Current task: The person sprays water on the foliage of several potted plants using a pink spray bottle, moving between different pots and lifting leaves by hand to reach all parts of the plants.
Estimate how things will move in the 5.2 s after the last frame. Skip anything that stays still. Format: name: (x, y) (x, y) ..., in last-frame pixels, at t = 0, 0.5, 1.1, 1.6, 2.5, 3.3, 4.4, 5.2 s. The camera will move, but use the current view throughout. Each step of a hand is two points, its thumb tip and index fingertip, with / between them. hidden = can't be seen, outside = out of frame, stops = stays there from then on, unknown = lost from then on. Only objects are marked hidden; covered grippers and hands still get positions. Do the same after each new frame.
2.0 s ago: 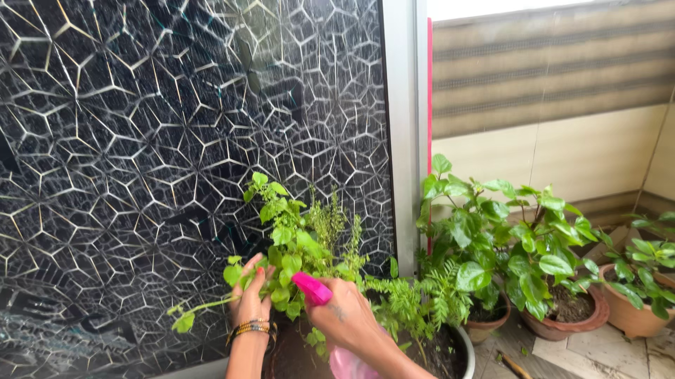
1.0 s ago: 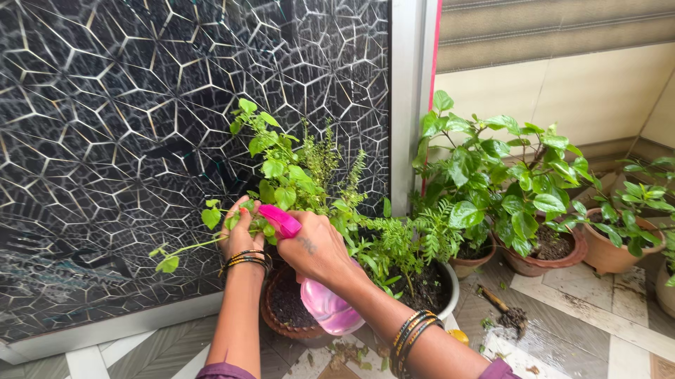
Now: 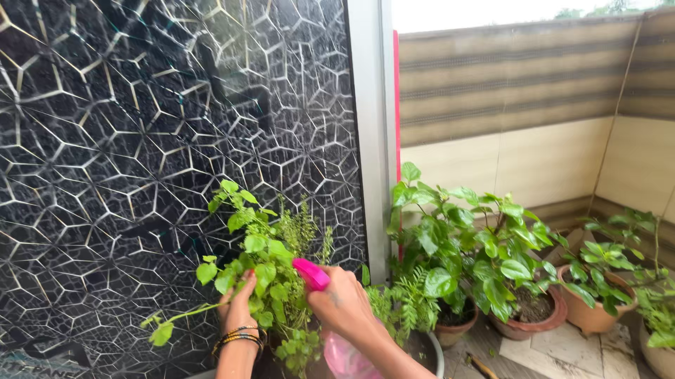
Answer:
pink spray bottle: (343, 345) (349, 348) (354, 348) (347, 347) (349, 342) (423, 350) (396, 369) (395, 357)
left hand: (253, 277)/(248, 273) (248, 278)/(247, 274) (261, 273)/(227, 262) (263, 260)/(251, 251) (248, 260)/(230, 256) (253, 306)/(228, 315) (304, 276)/(313, 291) (296, 280)/(299, 273)
right hand: (319, 297)/(308, 285) (325, 291)/(320, 281) (332, 290)/(322, 272) (319, 285)/(311, 269) (324, 285)/(316, 278) (380, 297)/(379, 300) (354, 313)/(353, 313) (354, 302)/(356, 304)

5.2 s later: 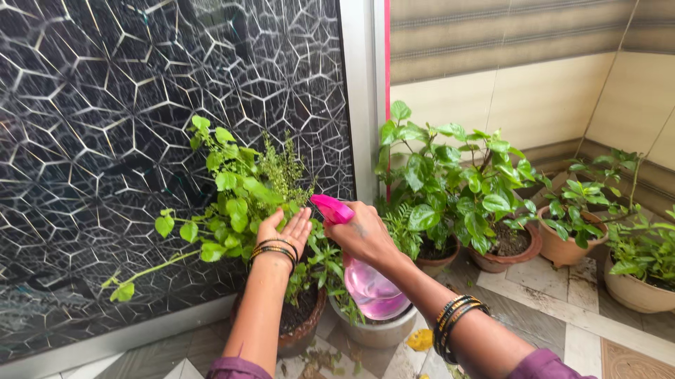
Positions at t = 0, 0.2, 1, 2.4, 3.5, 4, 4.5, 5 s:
pink spray bottle: (366, 274) (373, 272) (378, 269) (353, 319) (312, 304) (324, 308) (331, 289) (332, 278)
left hand: (279, 213)/(283, 207) (279, 213)/(285, 210) (291, 212)/(296, 211) (266, 283)/(263, 287) (247, 231)/(231, 223) (256, 221)/(232, 207) stops
right hand: (328, 226)/(331, 228) (336, 222)/(337, 231) (340, 215)/(341, 223) (325, 286)/(324, 279) (284, 257)/(282, 246) (282, 259)/(285, 253) (301, 234)/(293, 224) (299, 223)/(293, 220)

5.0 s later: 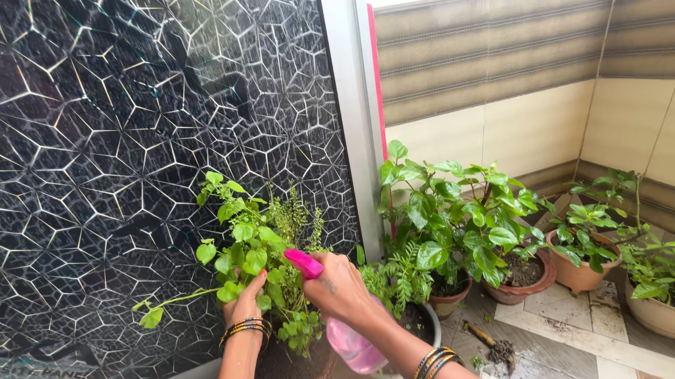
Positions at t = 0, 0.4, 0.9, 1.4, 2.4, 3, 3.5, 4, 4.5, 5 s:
pink spray bottle: (347, 333) (331, 329) (329, 329) (361, 351) (382, 337) (373, 354) (390, 327) (399, 282) (358, 285) (340, 338)
left hand: (263, 274)/(246, 262) (260, 271)/(241, 260) (250, 272)/(233, 259) (261, 284)/(250, 279) (266, 288)/(258, 284) (273, 279)/(256, 269) (271, 287)/(255, 283) (321, 309)/(325, 339) (335, 268)/(366, 270) (344, 293)/(368, 297)
right hand: (311, 277)/(304, 273) (297, 278)/(293, 269) (297, 275)/(292, 263) (330, 308)/(333, 299) (356, 285)/(354, 279) (338, 295)/(336, 285) (357, 272)/(352, 268) (386, 226)/(383, 226) (338, 257)/(348, 215) (318, 315)/(325, 264)

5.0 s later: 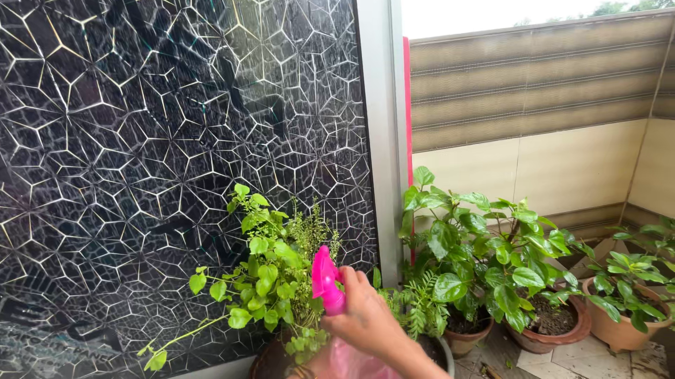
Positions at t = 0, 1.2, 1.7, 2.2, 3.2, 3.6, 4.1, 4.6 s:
pink spray bottle: (348, 347) (346, 371) (345, 370) outside outside outside outside (355, 377)
left hand: (357, 304)/(380, 311) (286, 334)/(287, 332) (287, 300)/(280, 289) (285, 293)/(270, 281) (285, 298)/(274, 286) stops
right hand: (329, 322)/(340, 273) (325, 359)/(329, 341) (327, 343)/(328, 333) (332, 343)/(338, 340) (328, 325)/(330, 330) (341, 329)/(344, 329) (322, 335)/(333, 323) (337, 335)/(339, 332)

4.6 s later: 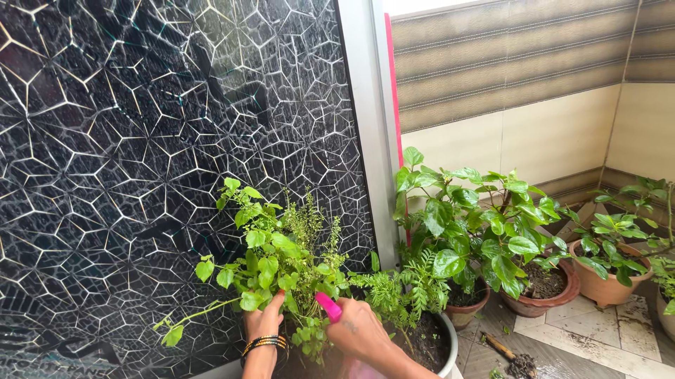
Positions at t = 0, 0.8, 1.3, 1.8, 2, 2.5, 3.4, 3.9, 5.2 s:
pink spray bottle: (359, 365) (329, 339) (335, 325) (358, 348) (357, 345) (355, 334) (353, 307) (349, 294) (392, 370)
left hand: (283, 294)/(265, 284) (276, 278)/(250, 268) (266, 277)/(247, 267) (268, 266)/(245, 252) (267, 265)/(258, 251) (263, 258)/(258, 250) (250, 258)/(251, 255) (250, 257)/(250, 254) (264, 275)/(228, 294)
right hand: (336, 325)/(338, 322) (320, 317)/(318, 310) (317, 292)/(318, 290) (322, 287)/(320, 280) (324, 288)/(322, 280) (322, 277)/(317, 268) (327, 261)/(325, 255) (330, 245)/(325, 251) (353, 322)/(350, 315)

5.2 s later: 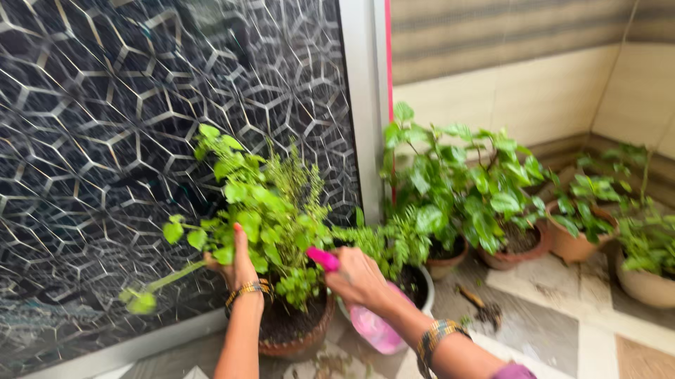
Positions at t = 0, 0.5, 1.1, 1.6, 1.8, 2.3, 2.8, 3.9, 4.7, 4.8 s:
pink spray bottle: (369, 317) (384, 318) (381, 322) (385, 304) (378, 306) (373, 287) (370, 282) (349, 277) (430, 296) (436, 303)
left hand: (243, 228)/(207, 247) (293, 255)/(250, 249) (301, 247)/(264, 261) (290, 260)/(241, 264) (301, 257)/(261, 265) (289, 237)/(252, 257) (285, 236)/(270, 245) (300, 243)/(279, 235) (312, 279)/(288, 289) (322, 272)/(300, 275)
right hand: (333, 273)/(331, 267) (345, 276)/(349, 278) (342, 282)/(342, 282) (354, 262)/(357, 250) (352, 262)/(349, 256) (347, 243)/(343, 245) (344, 235)/(339, 235) (325, 226)/(321, 227) (397, 256)/(395, 258) (397, 266)/(395, 268)

